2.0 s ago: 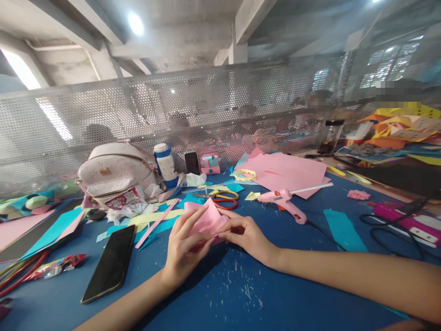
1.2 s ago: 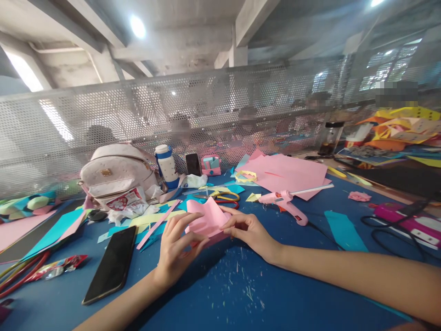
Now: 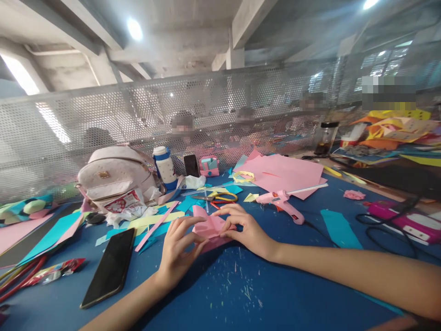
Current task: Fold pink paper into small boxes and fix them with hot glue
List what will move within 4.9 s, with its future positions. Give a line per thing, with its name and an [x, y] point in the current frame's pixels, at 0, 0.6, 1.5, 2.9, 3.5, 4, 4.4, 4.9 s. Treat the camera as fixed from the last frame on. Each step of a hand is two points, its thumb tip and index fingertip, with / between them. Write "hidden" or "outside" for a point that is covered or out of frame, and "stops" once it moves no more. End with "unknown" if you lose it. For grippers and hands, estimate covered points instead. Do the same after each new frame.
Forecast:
pink folded paper box: [210, 228] [209, 231] [210, 229] [213, 228] [210, 220] [208, 220] [212, 222] [238, 257]
left hand: [204, 237]/[205, 243] [188, 226]/[190, 207] [184, 225]/[187, 207] [209, 239]/[206, 236] [200, 228]/[200, 233] [197, 225]/[194, 226] [204, 236]/[208, 232] [206, 237]/[207, 216]
right hand: [219, 234]/[222, 238] [224, 219]/[215, 207] [225, 222]/[219, 205] [223, 227]/[219, 208] [225, 212]/[228, 217] [224, 215]/[228, 220] [227, 214]/[227, 214] [230, 228]/[234, 233]

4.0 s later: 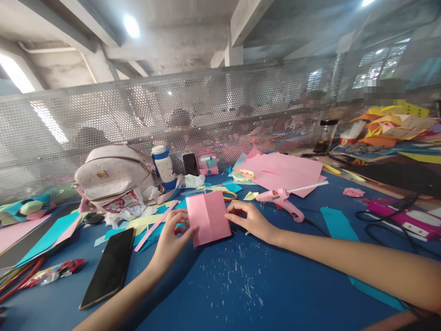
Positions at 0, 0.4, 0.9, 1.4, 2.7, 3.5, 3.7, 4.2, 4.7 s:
pink folded paper box: [208, 219] [212, 221] [239, 257] [226, 232] [209, 217] [208, 225] [209, 231] [210, 226] [211, 232]
left hand: [197, 225]/[194, 226] [205, 236]/[209, 231] [207, 237]/[207, 215] [210, 241]/[216, 225] [198, 228]/[191, 225] [199, 220]/[201, 216] [206, 224]/[205, 227] [210, 212]/[206, 213] [212, 218]/[208, 217]
right hand: [225, 214]/[228, 219] [227, 213]/[227, 213] [231, 228]/[235, 232] [228, 213]/[218, 213] [223, 225]/[228, 216] [224, 221]/[214, 219] [221, 221]/[206, 209] [216, 212]/[210, 187] [217, 229]/[220, 227]

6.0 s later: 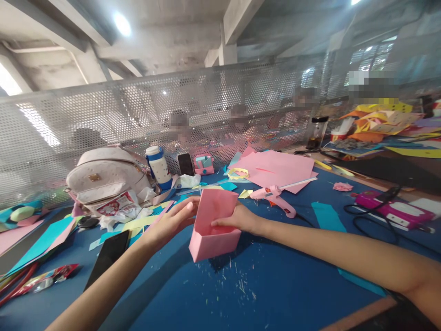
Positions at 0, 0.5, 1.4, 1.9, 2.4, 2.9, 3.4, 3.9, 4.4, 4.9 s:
pink folded paper box: [215, 228] [217, 224] [221, 210] [222, 206] [221, 205] [221, 205] [219, 214] [219, 215] [220, 208] [209, 216]
left hand: [197, 206]/[209, 202] [205, 229]/[216, 207] [207, 223]/[210, 202] [200, 213]/[200, 202] [199, 210]/[202, 200] [201, 212]/[203, 201] [200, 211]/[201, 207] [202, 214]/[204, 210] [209, 221]/[208, 205] [208, 220]/[205, 208]
right hand: [211, 226]/[208, 204] [214, 218]/[212, 206] [217, 206]/[219, 196] [217, 203]/[219, 192] [215, 205]/[220, 195] [216, 205]/[220, 196] [215, 208]/[218, 195] [215, 209]/[218, 194] [217, 204]/[217, 196] [208, 199]/[205, 194]

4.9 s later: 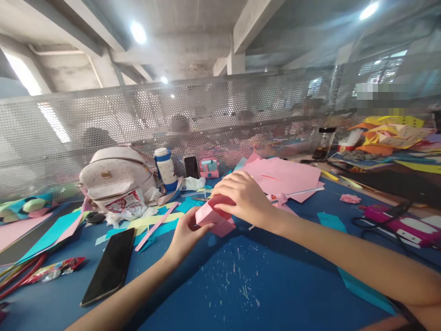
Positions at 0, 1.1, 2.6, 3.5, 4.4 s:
pink folded paper box: [216, 219] [220, 222] [220, 222] [223, 223] [224, 223]

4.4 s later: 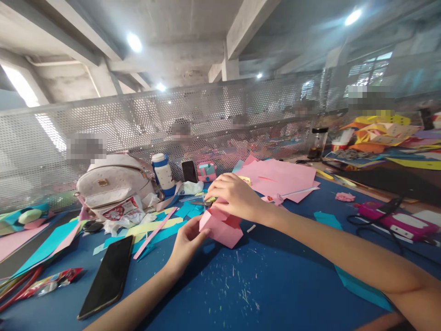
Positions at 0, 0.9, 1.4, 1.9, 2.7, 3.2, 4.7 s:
pink folded paper box: [222, 226] [225, 225] [217, 230] [208, 227] [216, 252] [227, 277] [227, 249]
left hand: [211, 228]/[212, 217] [205, 223]/[216, 218] [205, 223]/[209, 234] [190, 220]/[202, 221] [210, 234]/[215, 234] [213, 248]/[213, 240] [214, 259]/[222, 248]
right hand: [215, 201]/[208, 201] [221, 196]/[214, 198] [212, 192]/[205, 186] [225, 212]/[214, 204] [225, 219]/[217, 221] [223, 244]/[229, 246] [228, 233]/[228, 243]

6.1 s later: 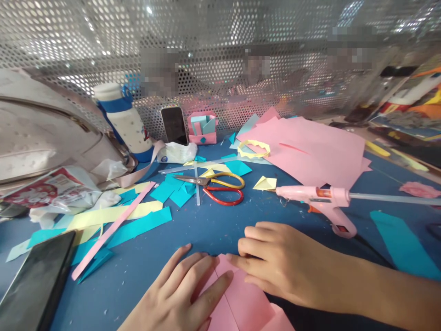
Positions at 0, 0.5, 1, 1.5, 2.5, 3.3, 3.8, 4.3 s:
pink folded paper box: [244, 303] [243, 311] outside outside outside outside [238, 299] [236, 292]
left hand: [215, 307]/[231, 275] [211, 306]/[231, 275] [210, 296]/[197, 264] [203, 313]/[191, 310] [234, 266]/[225, 231] [214, 278]/[224, 277] [215, 300]/[235, 270] unknown
right hand: [246, 273]/[237, 266] [276, 284]/[277, 292] [236, 272]/[244, 262] [241, 287]/[252, 272] [251, 276]/[253, 273] [246, 273]/[237, 268] [245, 273]/[240, 253] [244, 278]/[255, 259]

